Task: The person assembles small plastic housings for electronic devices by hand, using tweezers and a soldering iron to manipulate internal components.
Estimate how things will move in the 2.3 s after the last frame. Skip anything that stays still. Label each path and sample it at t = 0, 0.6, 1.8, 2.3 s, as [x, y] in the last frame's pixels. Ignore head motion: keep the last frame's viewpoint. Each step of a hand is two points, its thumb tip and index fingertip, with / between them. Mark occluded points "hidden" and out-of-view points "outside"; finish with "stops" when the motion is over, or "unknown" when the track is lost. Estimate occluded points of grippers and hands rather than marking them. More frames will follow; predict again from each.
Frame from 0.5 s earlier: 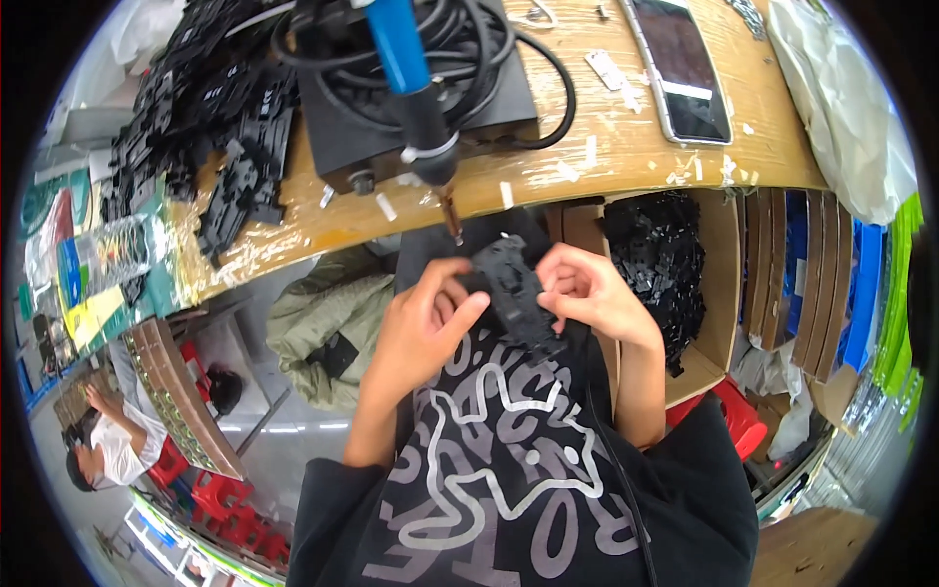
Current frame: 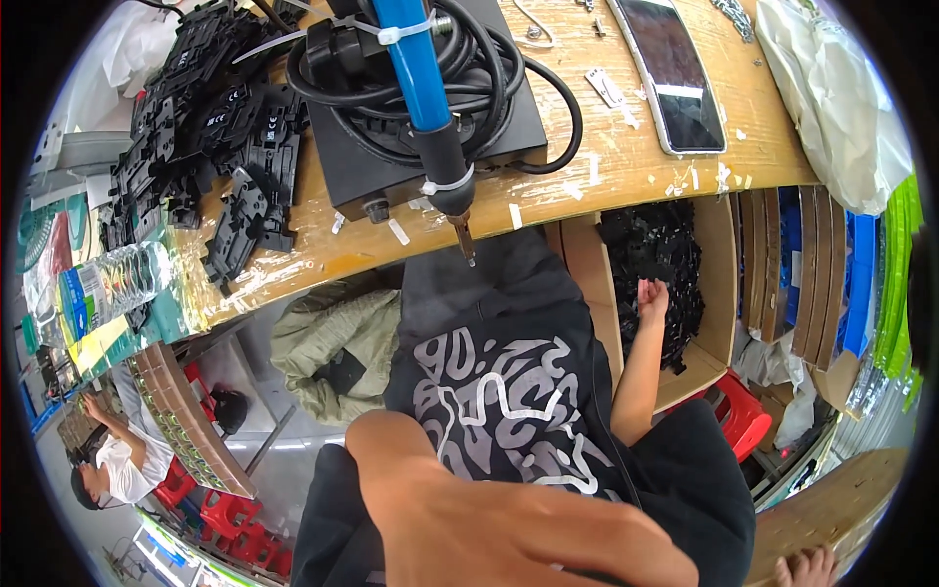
right hand: [656, 278]/[653, 279] [706, 262]/[711, 263] [753, 33]/[748, 24] [746, 33]/[746, 26]

